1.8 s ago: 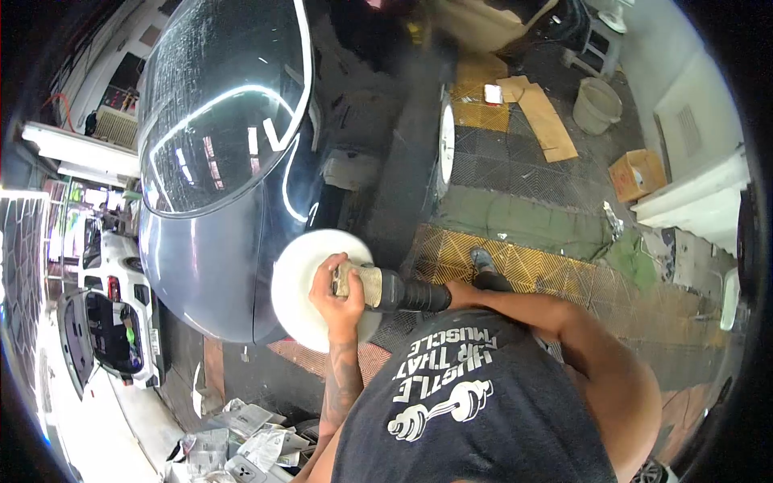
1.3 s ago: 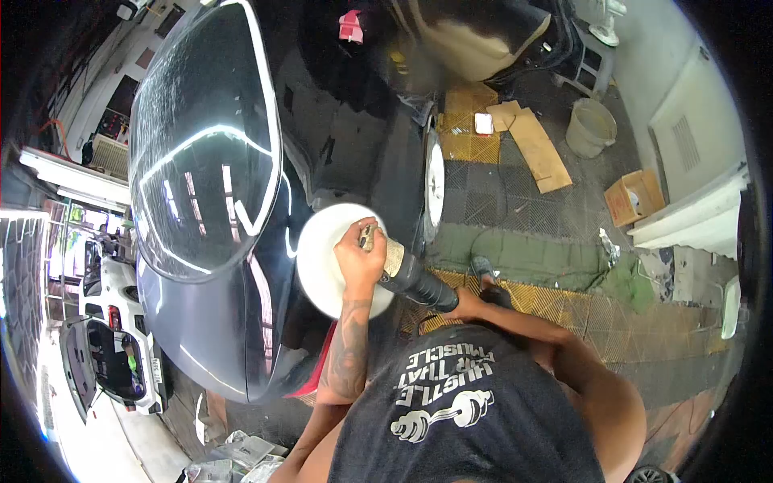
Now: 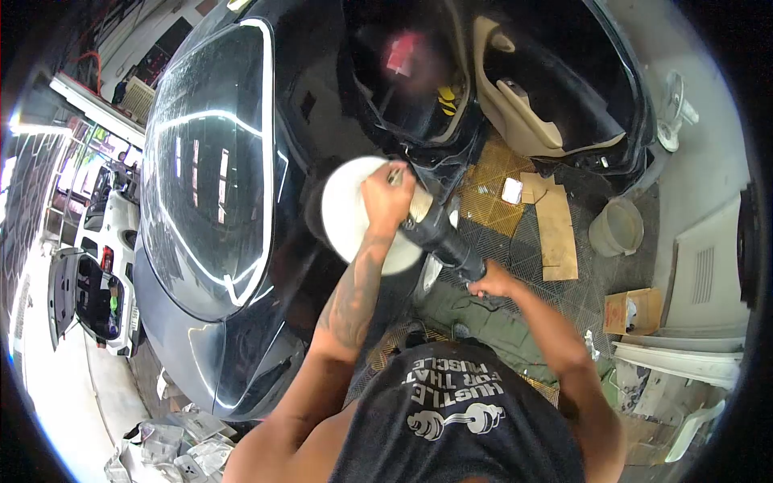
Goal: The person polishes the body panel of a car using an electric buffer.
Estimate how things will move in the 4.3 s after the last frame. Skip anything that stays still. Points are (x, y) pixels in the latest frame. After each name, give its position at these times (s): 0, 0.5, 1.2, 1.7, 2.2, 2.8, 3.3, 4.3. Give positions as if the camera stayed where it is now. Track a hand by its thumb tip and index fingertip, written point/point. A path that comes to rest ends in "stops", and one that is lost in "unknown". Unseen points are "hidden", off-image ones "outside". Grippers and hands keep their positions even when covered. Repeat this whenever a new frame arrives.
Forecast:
electric buffer with white pad: (413, 211) (404, 221) (347, 271) (345, 243) (420, 212) (353, 336) (324, 399) (400, 266)
left hand: (408, 172)/(403, 164) (397, 182)/(393, 174) (317, 250)/(316, 239) (313, 221)/(311, 207) (425, 165)/(423, 162) (328, 331)/(327, 319) (296, 401)/(295, 391) (398, 227)/(398, 221)
right hand: (472, 289)/(474, 285) (457, 298)/(463, 293) (437, 305)/(444, 284) (433, 287)/(441, 263) (449, 294)/(450, 289) (406, 372)/(416, 356) (392, 415)/(398, 401) (429, 333)/(432, 330)

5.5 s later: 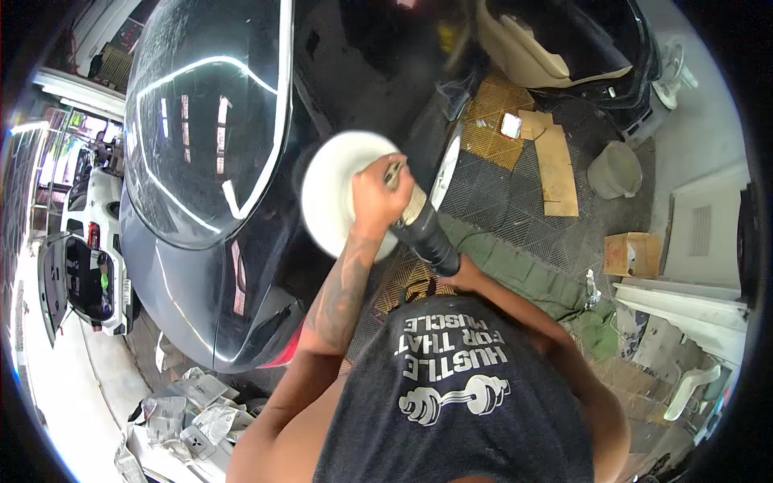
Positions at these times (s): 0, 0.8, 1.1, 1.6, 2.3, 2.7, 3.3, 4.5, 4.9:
electric buffer with white pad: (408, 209) (378, 205) (359, 243) (427, 160) (322, 353) (349, 310) (441, 170) (453, 127) (409, 210)
left hand: (404, 169)/(403, 159) (352, 166)/(349, 153) (314, 219)/(309, 208) (416, 106)/(411, 100) (291, 357)/(285, 343) (327, 302)/(323, 287) (466, 125)/(460, 121) (466, 79)/(460, 73) (416, 164)/(415, 154)
right hand: (436, 281)/(444, 257) (443, 250)/(448, 239) (460, 250)/(456, 229) (470, 238)/(471, 231) (399, 346)/(397, 328) (413, 333)/(415, 312) (436, 254)/(435, 250) (469, 212)/(470, 206) (431, 279)/(430, 256)

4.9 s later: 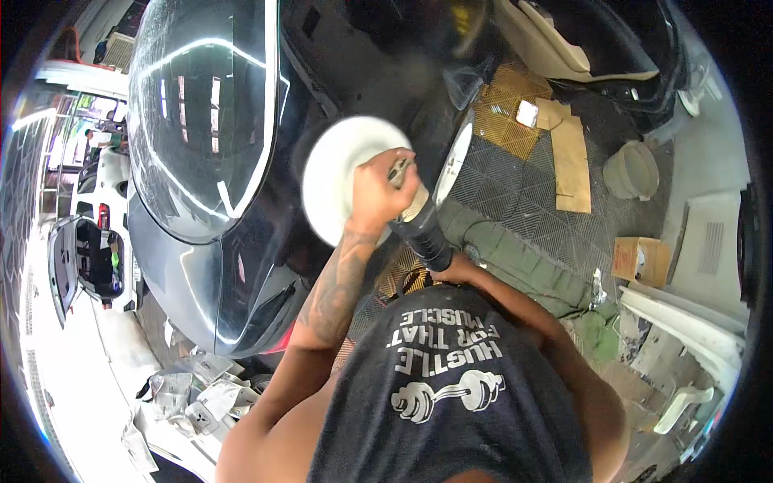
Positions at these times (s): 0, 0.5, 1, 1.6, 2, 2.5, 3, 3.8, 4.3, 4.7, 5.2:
electric buffer with white pad: (408, 208) (340, 309) (359, 278) (433, 154) (383, 201) (425, 168) (396, 182) (438, 150) (368, 254) (310, 326) (386, 197)
left hand: (411, 168)/(411, 156) (313, 315)/(310, 300) (332, 278)/(324, 257) (437, 115)/(423, 98) (366, 161)/(357, 150) (421, 118)/(413, 108) (381, 140)/(373, 128) (431, 102)/(424, 95) (335, 248)/(328, 233) (273, 332)/(267, 320) (363, 168)/(360, 157)
right hand: (429, 275)/(431, 250) (405, 325)/(407, 305) (430, 296)/(431, 277) (484, 224)/(478, 211) (454, 238)/(452, 225) (476, 233)/(474, 213) (463, 236)/(464, 220) (481, 228)/(475, 223) (435, 284)/(438, 262) (407, 321)/(401, 293) (462, 252)/(470, 249)

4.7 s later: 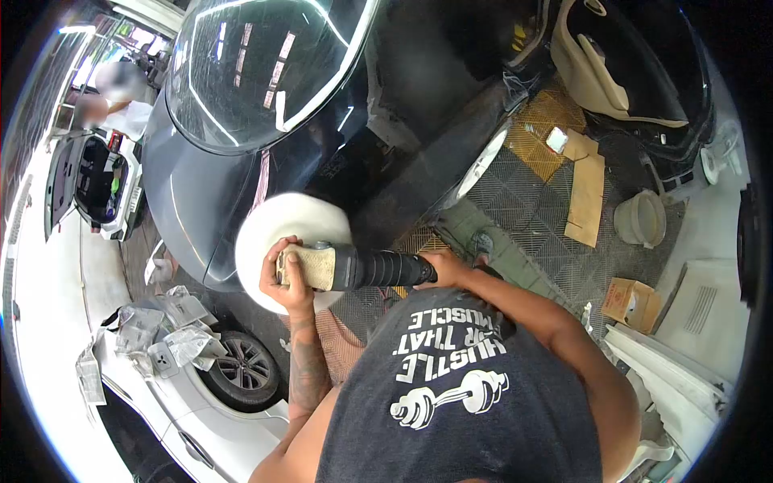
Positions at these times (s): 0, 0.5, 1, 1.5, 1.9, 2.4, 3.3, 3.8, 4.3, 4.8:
electric buffer with white pad: (324, 266) (435, 155) (463, 132) (399, 193) (471, 137) (412, 198) (422, 198) (512, 102) (446, 147) (297, 248)
left hand: (290, 253)/(287, 239) (436, 110)/(434, 102) (469, 82)/(463, 74) (380, 165)/(376, 151) (478, 94)/(470, 85) (391, 166)/(389, 151) (416, 159)/(415, 149) (534, 65)/(529, 60) (448, 95)/(443, 86) (262, 223)/(263, 213)
right hand: (418, 289)/(416, 261) (486, 233)/(490, 236) (491, 214)/(502, 200) (469, 235)/(470, 218) (493, 222)/(502, 208) (454, 260)/(463, 243) (453, 268)/(469, 245) (505, 192)/(510, 191) (474, 231)/(488, 219) (413, 281)/(415, 261)

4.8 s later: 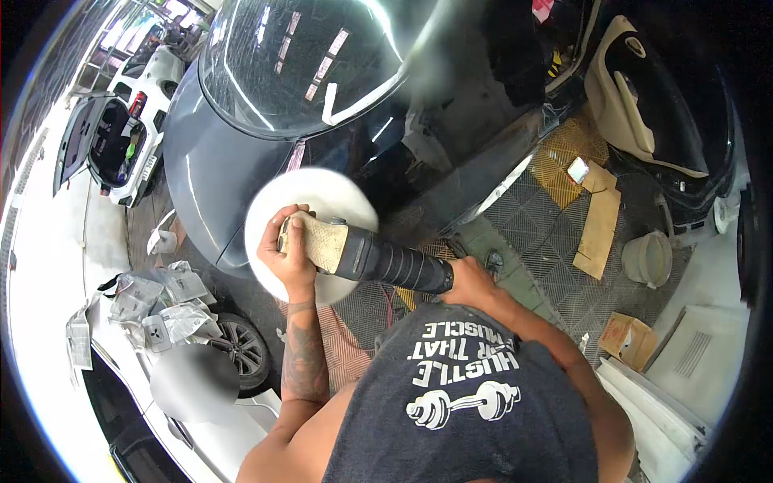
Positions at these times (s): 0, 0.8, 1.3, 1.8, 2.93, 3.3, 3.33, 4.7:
electric buffer with white pad: (330, 246) (370, 220) (511, 151) (401, 229) (487, 117) (485, 130) (487, 123) (476, 181)
left hand: (300, 217)/(301, 206) (335, 188)/(335, 178) (538, 108)/(534, 100) (394, 199)/(392, 186) (474, 76)/(468, 64) (475, 90)/(467, 78) (480, 81)/(473, 70) (497, 141)/(493, 128)
right hand: (437, 294)/(441, 274) (478, 268)/(479, 252) (500, 236)/(513, 230) (448, 286)/(460, 263) (552, 179)/(551, 167) (559, 177)/(557, 166) (559, 176)/(557, 165) (489, 254)/(503, 242)

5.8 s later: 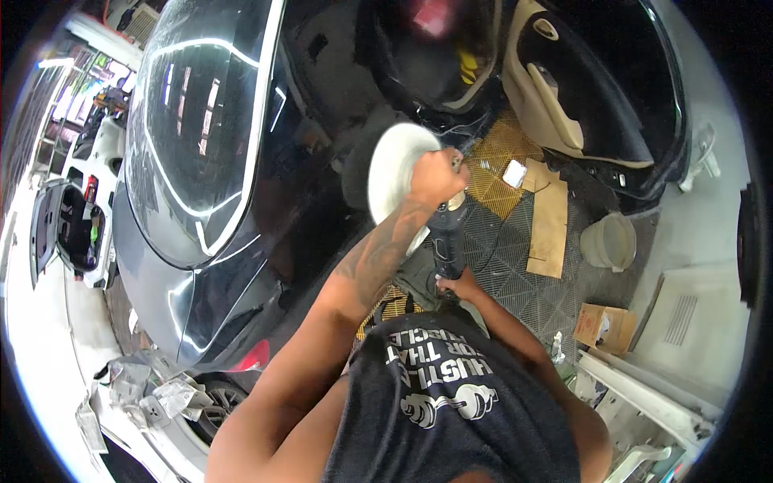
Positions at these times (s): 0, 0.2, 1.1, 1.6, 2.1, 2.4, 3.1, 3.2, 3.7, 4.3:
electric buffer with white pad: (440, 205) (432, 214) (276, 358) (348, 283) (275, 367) (289, 343) (309, 329) (318, 316) (388, 214) (396, 188)
left hand: (460, 167)/(455, 158) (449, 175)/(444, 165) (238, 363)/(231, 352) (319, 272)/(317, 254) (237, 371)/(233, 360) (251, 352)/(247, 339) (270, 334)/(264, 321) (276, 320)/(269, 306) unknown
right hand: (436, 285)/(440, 275) (437, 287)/(443, 274) (360, 356)/(357, 337) (384, 340)/(395, 323) (346, 375)/(349, 356) (355, 364)/(359, 342) (381, 342)/(382, 321) (385, 336)/(385, 307) (402, 307)/(419, 287) (406, 269)/(425, 256)

